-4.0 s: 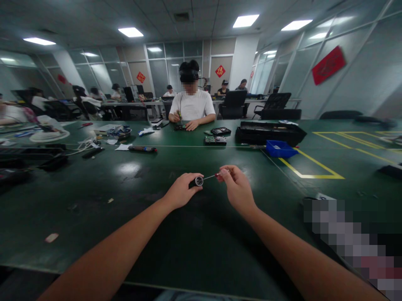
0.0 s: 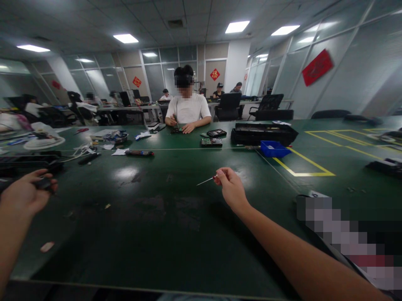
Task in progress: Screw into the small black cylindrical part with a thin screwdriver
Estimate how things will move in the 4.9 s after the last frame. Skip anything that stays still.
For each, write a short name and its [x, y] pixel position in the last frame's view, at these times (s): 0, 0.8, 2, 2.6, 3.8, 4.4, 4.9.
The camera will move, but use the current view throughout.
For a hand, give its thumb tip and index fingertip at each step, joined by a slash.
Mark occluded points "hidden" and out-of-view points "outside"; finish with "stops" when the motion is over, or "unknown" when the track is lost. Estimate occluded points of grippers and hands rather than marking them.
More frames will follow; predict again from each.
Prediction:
small black cylindrical part: [43, 183] [187, 178] [190, 183] stops
left hand: [49, 179]/[47, 174] [189, 175]/[195, 165] [194, 187]/[197, 177] [196, 189]/[197, 177] [196, 189]/[199, 178] [195, 186]/[198, 175] [195, 189]/[199, 179]
right hand: [218, 170]/[216, 174] [220, 169]/[217, 173] [216, 171]/[214, 171] [209, 177]/[220, 191] [212, 177]/[204, 172] [220, 168]/[214, 173] [221, 167]/[216, 172]

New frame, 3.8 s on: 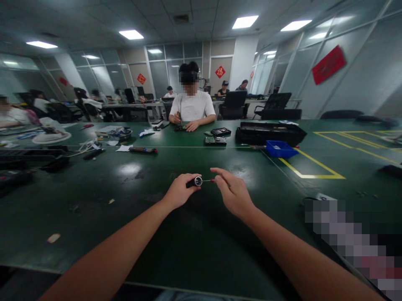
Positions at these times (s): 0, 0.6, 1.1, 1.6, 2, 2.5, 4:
small black cylindrical part: [195, 181] [195, 179] [195, 182] [195, 182] [196, 183] [196, 185] [197, 190]
left hand: [199, 187]/[203, 176] [199, 185]/[201, 174] [198, 188]/[202, 177] [198, 188]/[202, 176] [199, 189]/[202, 178] [200, 190]/[203, 179] [206, 193]/[205, 192]
right hand: [216, 176]/[209, 170] [224, 167]/[218, 172] [225, 167]/[221, 171] [220, 170]/[217, 174] stops

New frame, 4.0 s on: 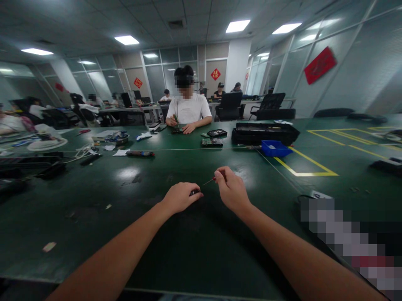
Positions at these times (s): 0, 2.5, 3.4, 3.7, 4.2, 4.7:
right hand: [217, 172]/[215, 175] [214, 175]/[212, 178] [213, 175]/[211, 179] [210, 179]/[208, 181] [214, 175]/[211, 174] [211, 177]/[209, 175]

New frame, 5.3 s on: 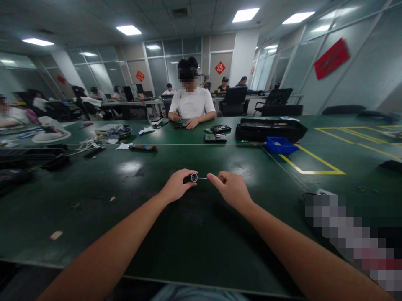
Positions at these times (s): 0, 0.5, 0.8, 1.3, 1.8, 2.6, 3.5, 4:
right hand: [210, 175]/[219, 187] [208, 179]/[206, 175] [210, 179]/[206, 170] [209, 180]/[207, 169] [214, 174]/[212, 176] [219, 168]/[219, 167] [222, 166]/[221, 170] [221, 166]/[219, 170]

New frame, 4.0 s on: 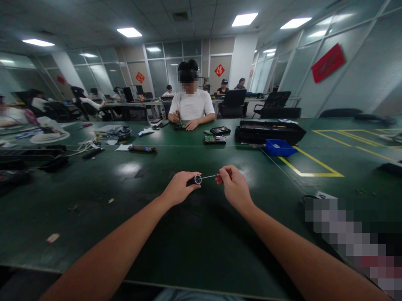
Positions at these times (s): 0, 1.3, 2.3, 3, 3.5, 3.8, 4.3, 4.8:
small black cylindrical part: [195, 180] [195, 181] [196, 182] [197, 183] [198, 182] [189, 171] [194, 182] [187, 178]
left hand: [200, 185]/[202, 174] [199, 186]/[202, 176] [199, 187]/[203, 177] [200, 190]/[204, 178] [202, 188]/[204, 178] [196, 174]/[195, 164] [201, 183]/[204, 180] [195, 177]/[197, 178]

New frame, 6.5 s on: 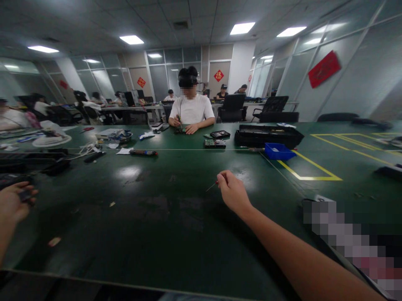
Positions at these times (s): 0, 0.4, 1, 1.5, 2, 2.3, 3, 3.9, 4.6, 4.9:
small black cylindrical part: hidden hidden [172, 171] [198, 191] [193, 182] [195, 184] stops
right hand: [219, 175]/[218, 179] [219, 175]/[217, 179] [219, 175]/[218, 179] [215, 177]/[215, 180] [216, 176]/[215, 180] [218, 175]/[215, 174] [213, 177]/[222, 190] [216, 177]/[211, 176] [225, 170]/[222, 174] [224, 170]/[221, 173]

